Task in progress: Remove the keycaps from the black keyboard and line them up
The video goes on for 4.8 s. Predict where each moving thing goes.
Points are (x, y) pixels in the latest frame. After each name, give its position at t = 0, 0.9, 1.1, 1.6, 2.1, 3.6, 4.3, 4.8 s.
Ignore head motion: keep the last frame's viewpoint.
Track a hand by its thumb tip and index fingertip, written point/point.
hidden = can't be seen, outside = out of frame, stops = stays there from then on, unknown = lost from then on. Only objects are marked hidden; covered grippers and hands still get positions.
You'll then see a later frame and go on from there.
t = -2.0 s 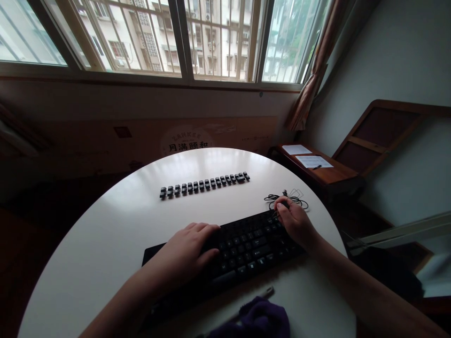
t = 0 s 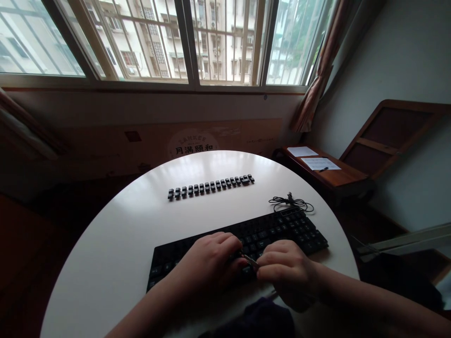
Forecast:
metal wire keycap puller: (252, 262) (272, 292) (271, 291) (283, 233) hidden (296, 151) (296, 204) (301, 200)
black keycap: (240, 253) hidden hidden hidden (258, 171) (257, 178) stops
left hand: (244, 262)/(240, 261) (257, 275)/(251, 277) (256, 272)/(248, 277) (245, 262)/(252, 250) (240, 261)/(242, 233) (241, 257)/(243, 233) unknown
right hand: (276, 287)/(260, 287) (264, 273)/(254, 270) (259, 272)/(251, 264) (262, 233)/(256, 227) (260, 173)/(258, 172) (300, 125)/(286, 131) (293, 201)/(285, 200) (293, 200)/(289, 209)

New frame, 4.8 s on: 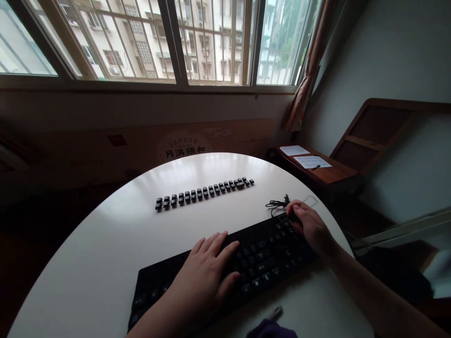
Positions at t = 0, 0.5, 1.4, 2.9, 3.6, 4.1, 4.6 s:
metal wire keycap puller: (300, 206) (298, 205) (290, 215) (259, 288) (303, 317) (286, 328) (290, 189)
black keycap: hidden hidden hidden (242, 276) hidden hidden (272, 178)
left hand: (237, 274)/(239, 244) (237, 273)/(239, 244) (236, 273)/(239, 244) (242, 287)/(239, 294) (252, 298)/(248, 305) (262, 307)/(252, 314) (238, 276)/(239, 252)
right hand: (292, 206)/(288, 215) (291, 201)/(289, 212) (285, 215)/(284, 225) (288, 327)/(283, 322) (282, 294)/(267, 290) (266, 310)/(256, 297) (273, 185)/(270, 178)

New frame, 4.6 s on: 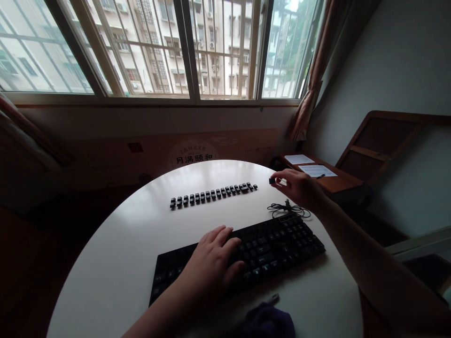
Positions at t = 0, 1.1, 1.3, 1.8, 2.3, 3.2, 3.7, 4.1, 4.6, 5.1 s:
metal wire keycap puller: (289, 191) hidden hidden hidden (298, 197) (297, 206) (293, 216) (310, 207) (273, 240) (267, 254)
black keycap: (272, 180) (260, 185) stops
black keycap: hidden hidden hidden hidden hidden hidden hidden hidden (260, 228) (240, 242)
right hand: (274, 187)/(271, 181) (261, 188)/(259, 187) (262, 188)/(259, 186) (269, 163)/(266, 164) (294, 196)/(289, 195) (290, 209)/(289, 214) (288, 217)/(285, 220) (299, 207)/(297, 213) (279, 255)/(275, 257) (277, 270)/(271, 274)

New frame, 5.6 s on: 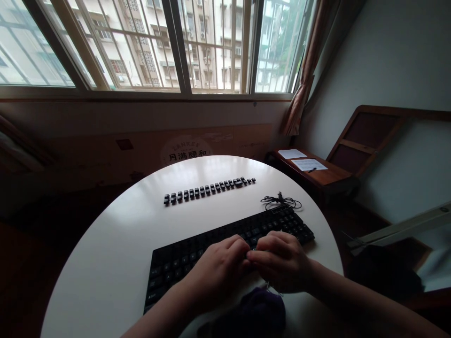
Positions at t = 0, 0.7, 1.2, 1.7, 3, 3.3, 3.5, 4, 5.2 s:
metal wire keycap puller: (271, 284) hidden hidden hidden hidden hidden (294, 198) (293, 201) (298, 201)
black keycap: (254, 202) (270, 179) (258, 178) stops
left hand: (249, 261)/(246, 266) (229, 244)/(222, 223) (229, 247)/(223, 225) stops
right hand: (260, 263)/(251, 257) (269, 183)/(268, 181) (258, 179)/(257, 177) (256, 180)/(256, 178) unknown

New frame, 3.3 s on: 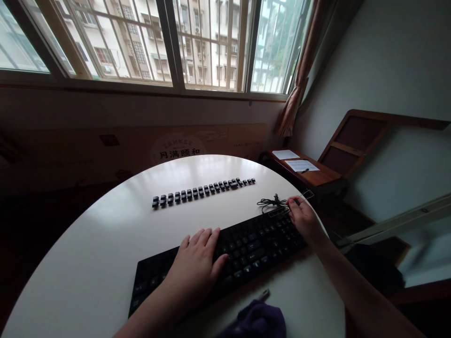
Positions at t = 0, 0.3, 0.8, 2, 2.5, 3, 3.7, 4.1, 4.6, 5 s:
metal wire keycap puller: hidden (291, 201) (291, 205) (296, 205) (303, 204) (286, 221) (244, 266) (281, 304) (249, 282) hidden
black keycap: hidden hidden hidden hidden hidden (267, 209) (225, 252) (223, 245) (248, 199) (260, 178)
left hand: (226, 254)/(220, 230) (225, 255)/(219, 231) (225, 255)/(220, 231) (226, 256)/(220, 231) (226, 255)/(220, 231) (231, 250)/(227, 223) (229, 259)/(230, 260) (227, 254)/(227, 258) (234, 260)/(231, 267) (229, 249)/(232, 237)

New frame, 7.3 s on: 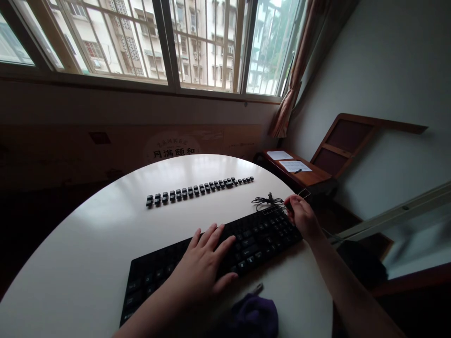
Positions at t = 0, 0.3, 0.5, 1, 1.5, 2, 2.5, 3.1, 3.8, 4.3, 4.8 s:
metal wire keycap puller: (295, 199) (292, 198) (291, 197) (291, 197) (291, 198) (285, 203) (295, 203) (293, 211) (252, 265) (256, 265) (275, 291)
black keycap: hidden hidden hidden hidden hidden hidden hidden (268, 209) (231, 255) (234, 253) (241, 264)

